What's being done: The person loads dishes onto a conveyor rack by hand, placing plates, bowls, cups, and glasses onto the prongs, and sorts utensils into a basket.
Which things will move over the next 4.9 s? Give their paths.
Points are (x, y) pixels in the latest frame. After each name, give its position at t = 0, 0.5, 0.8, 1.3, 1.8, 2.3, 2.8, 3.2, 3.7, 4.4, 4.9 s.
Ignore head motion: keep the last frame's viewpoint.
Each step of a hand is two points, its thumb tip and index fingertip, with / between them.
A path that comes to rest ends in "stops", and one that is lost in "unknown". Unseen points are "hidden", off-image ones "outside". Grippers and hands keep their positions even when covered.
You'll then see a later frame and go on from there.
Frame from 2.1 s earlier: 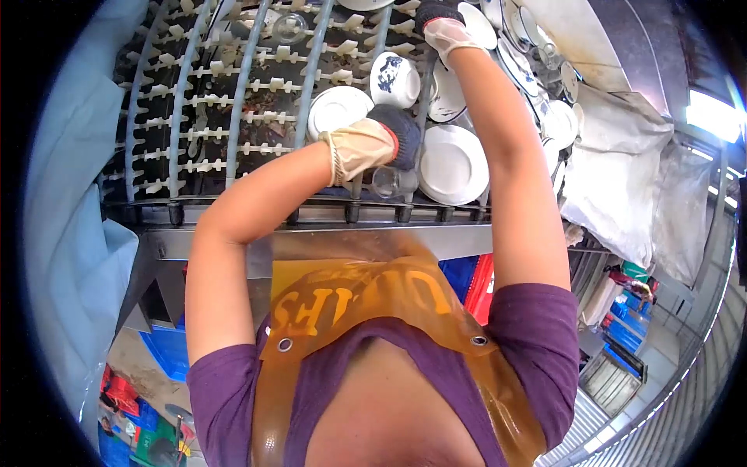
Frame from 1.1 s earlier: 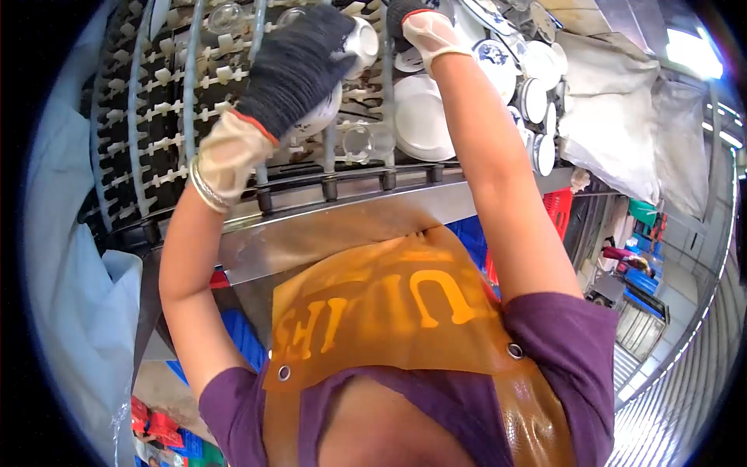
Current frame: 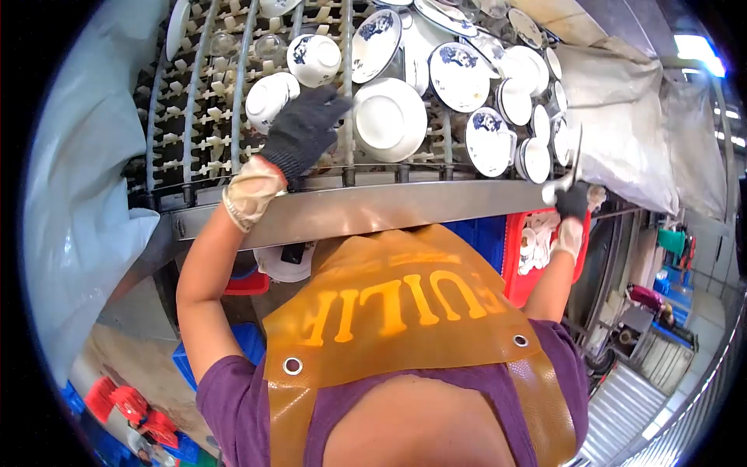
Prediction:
white plate: (389, 119) (376, 104) (213, 97) (216, 113) (216, 113) (216, 113) (216, 113) (216, 113) (216, 113) (216, 113) hidden
blue-patterned bowl: hidden (427, 72) (430, 72) (427, 138) stops
black chopsticks: hidden hidden hidden hidden (420, 82) (520, 32) hidden hidden hidden hidden hidden
clear drinking glass: hidden hidden (391, 79) (394, 83) (396, 88) (375, 120) (368, 123) stops
clear drinking glass: hidden hidden hidden hidden hidden hidden hidden outside (323, 10) stops
small white bowl: hidden outside outside outside outside outside outside outside (374, 6) stops
left hand: (334, 134)/(347, 107) (368, 123)/(374, 88) (222, 80)/(188, 67) (389, 79)/(409, 63) (392, 95)/(410, 72) (392, 135)/(373, 94) (348, 6)/outside outside outside outside outside
right hand: (557, 189)/(569, 188) (452, 113)/(467, 86) (441, 76)/(451, 49) (428, 96)/(422, 92) (448, 92)/(442, 90) (489, 51)/(485, 42) (403, 27)/(395, 3) outside outside outside outside

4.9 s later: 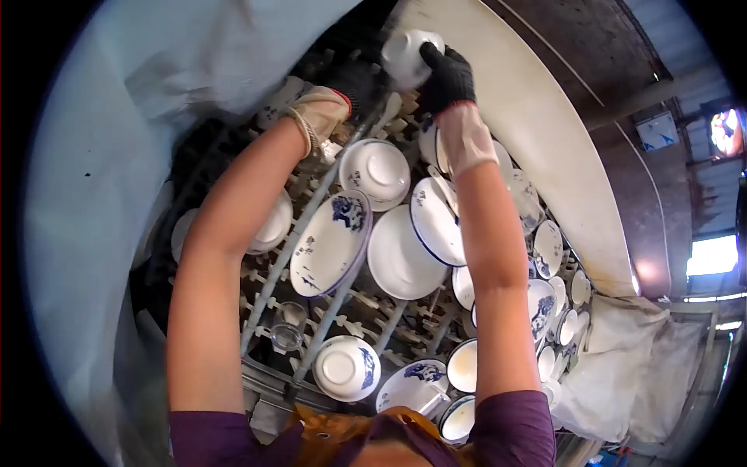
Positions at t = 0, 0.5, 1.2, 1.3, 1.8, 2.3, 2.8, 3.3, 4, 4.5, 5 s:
small white bowl: (411, 56) (530, 164) (546, 230) stops
white ceramic spoon: (444, 189) (444, 189) (471, 136) hidden hidden hidden hidden hidden hidden hidden hidden
blue-rimmed patterned plate: (439, 219) (439, 219) (439, 219) (439, 219) (497, 204) stops
white plate: (406, 252) (406, 252) (406, 252) (406, 252) (406, 252) (406, 252) (406, 252) (414, 240) (410, 214) stops
clear drinking glass: (424, 401) (424, 401) (424, 401) (424, 401) (424, 401) (424, 401) (424, 401) (424, 401) (424, 401) (450, 402) (429, 330)
left hand: (369, 93)/(373, 75) (342, 87)/(341, 78) (402, 105)/(398, 97) (405, 111)/(401, 103) (399, 135)/(398, 123) (416, 115)/(413, 90) (382, 300)/(381, 288) (397, 354)/(402, 323) (403, 323)/(388, 304) (455, 413)/(451, 389) (429, 332)/(415, 308)
right hand: (422, 49)/(416, 48) (473, 169)/(474, 164) (474, 129)/(473, 122) (465, 138)/(466, 128) (520, 184)/(522, 166) (446, 209)/(441, 201) (506, 185)/(506, 170) (434, 252)/(429, 208) (448, 297)/(459, 283) (461, 278)/(448, 273) (452, 272)/(450, 256)

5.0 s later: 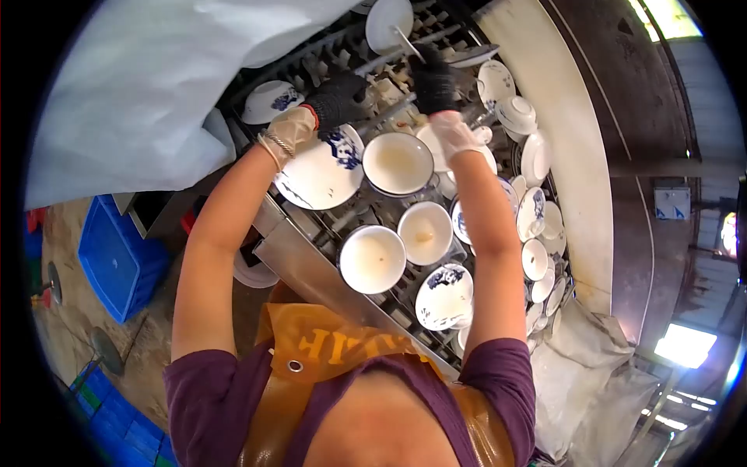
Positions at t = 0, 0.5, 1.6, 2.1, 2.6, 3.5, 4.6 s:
small white bowl: (517, 113) (517, 113) (517, 113) (517, 113) (517, 113) (517, 113) (514, 140)
blue-patterned shallow dish: (319, 167) (322, 188) (369, 153) (369, 153) (369, 153) hidden hidden
blue-rimmed white bowl: (397, 162) (394, 165) (450, 171) (473, 178) stops
white ceramic spoon: hidden hidden (482, 155) (449, 92) (470, 95) (493, 99) (474, 90)
small blue-patterned plate: hidden hidden (545, 166) (545, 166) (550, 165) (533, 164) (536, 181)
left hand: (365, 105)/(363, 80) (344, 160)/(334, 124) (465, 154)/(493, 143) (436, 113)/(438, 90) (435, 125)/(436, 101) (494, 101)/(494, 96) (475, 97)/(466, 85)
right hand: (406, 61)/(409, 52) (389, 135)/(389, 122) (469, 162)/(488, 135) (482, 154)/(482, 134) (518, 153)/(529, 138) (546, 167)/(542, 161) (521, 144)/(528, 118)

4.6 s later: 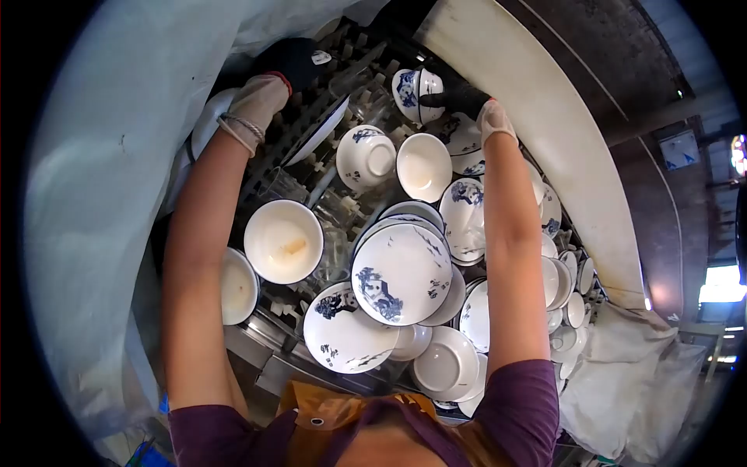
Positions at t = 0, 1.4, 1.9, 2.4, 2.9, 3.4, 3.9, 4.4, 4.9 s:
white ceramic spoon: (320, 57) (263, 304) (298, 335) (335, 363) (407, 393) (376, 402) (434, 371) (464, 338) (421, 320)
blue-patterned bowl with red stamp: (235, 285) hidden (238, 286) (381, 353) (418, 369) (449, 380) stops
large blue-patterned plate: (402, 273) (402, 273) (402, 273) (439, 330) hidden hidden hidden hidden hidden
small white dish: hidden hidden hidden (524, 230) (524, 230) (524, 230) (524, 230) (524, 230) (525, 215)
left hand: (321, 64)/(310, 57) (263, 292)/(245, 276) (223, 291)/(229, 293) (336, 353)/(340, 353) (403, 394)/(406, 381) (368, 401)/(373, 391) (425, 366)/(436, 357) (462, 341)/(467, 328) (420, 318)/(419, 307)
right hand: (423, 96)/(425, 62) (446, 80)/(438, 67) (425, 153)/(430, 132) (443, 291)/(426, 282) (287, 281)/(274, 274) (400, 227)/(399, 214) (459, 245)/(445, 219) (567, 269)/(561, 248) (537, 178)/(520, 188)

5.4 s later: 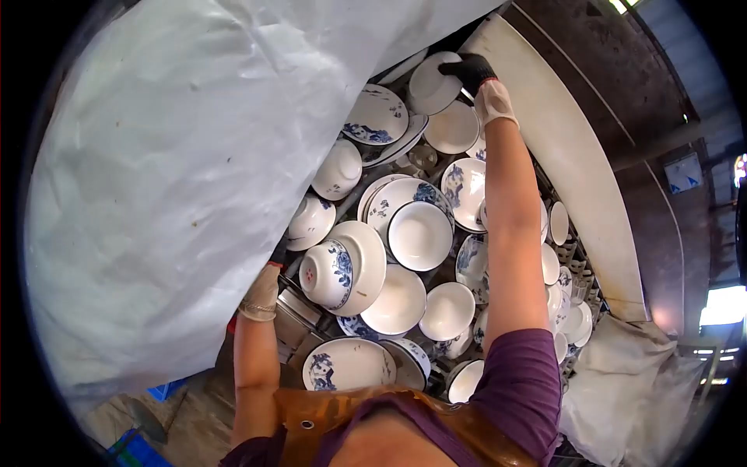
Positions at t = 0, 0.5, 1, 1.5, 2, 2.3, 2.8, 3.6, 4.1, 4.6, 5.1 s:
white ceramic spoon: hidden hidden hidden (323, 251) (347, 288) (319, 279) (495, 334) (459, 217) (476, 233) (496, 254) (521, 281)
blue-patterned bowl with red stamp: (326, 274) (326, 274) (326, 274) (336, 274) (361, 312) (416, 364) stops
white deep plate: (360, 266) (360, 266) (360, 266) (360, 266) (365, 257) (338, 246) (348, 238) (348, 238) hidden hidden hidden
left hand: (258, 205)/(258, 192) (278, 176)/(274, 157) (291, 180)/(287, 160) (323, 242)/(323, 224) (356, 286)/(360, 273) (330, 277)/(328, 261) (495, 341)/(504, 330) (450, 206)/(456, 199) (451, 206)/(439, 172) (445, 222)/(438, 192) (509, 273)/(534, 260)
right hand: (440, 71)/(445, 67) (407, 91)/(402, 86) (376, 59)/(374, 54) (437, 75)/(439, 65) (405, 161)/(395, 145) (426, 215)/(407, 192) (509, 308)/(491, 290) (480, 104)/(487, 91) (417, 101)/(419, 98) (480, 135)/(477, 130) (545, 225)/(546, 220)

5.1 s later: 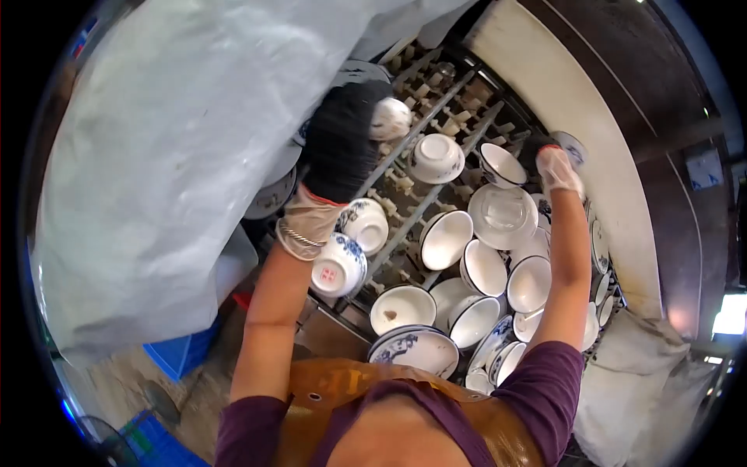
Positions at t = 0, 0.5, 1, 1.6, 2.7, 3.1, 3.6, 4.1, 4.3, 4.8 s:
white ceramic spoon: (390, 118) (284, 206) (308, 212) (338, 279) (399, 245) (368, 186) (410, 201) (449, 216) (455, 222) hidden
white plate: hidden (358, 183) (363, 159) (295, 201) hidden hidden hidden hidden hidden hidden
white deep plate: (503, 215) (503, 215) (503, 215) (503, 215) (503, 215) (500, 209) (498, 186) (495, 163) (495, 163) hidden
blue-patterned bowl: hidden hidden hidden (487, 266) (487, 266) (487, 266) (487, 266) (487, 238) (482, 234) (482, 234)
small blue-patterned plate: hidden hidden hidden hidden hidden hidden hidden (542, 223) (520, 200) (528, 172)
left hand: (377, 114)/(384, 82) (287, 208)/(282, 190) (305, 210)/(303, 185) (332, 284)/(334, 257) (395, 242)/(397, 229) (369, 191)/(368, 173) (377, 186)/(373, 171) (458, 221)/(450, 196) (458, 228)/(450, 205) (414, 217)/(403, 197)
right hand: (510, 142)/(513, 138) (365, 169)/(361, 134) (369, 155)/(360, 114) (258, 148)/(255, 139) (472, 153)/(481, 122) (497, 192)/(504, 170) (491, 160)/(488, 147) (502, 239)/(496, 225) (517, 182)/(516, 164) (517, 195)/(517, 177)

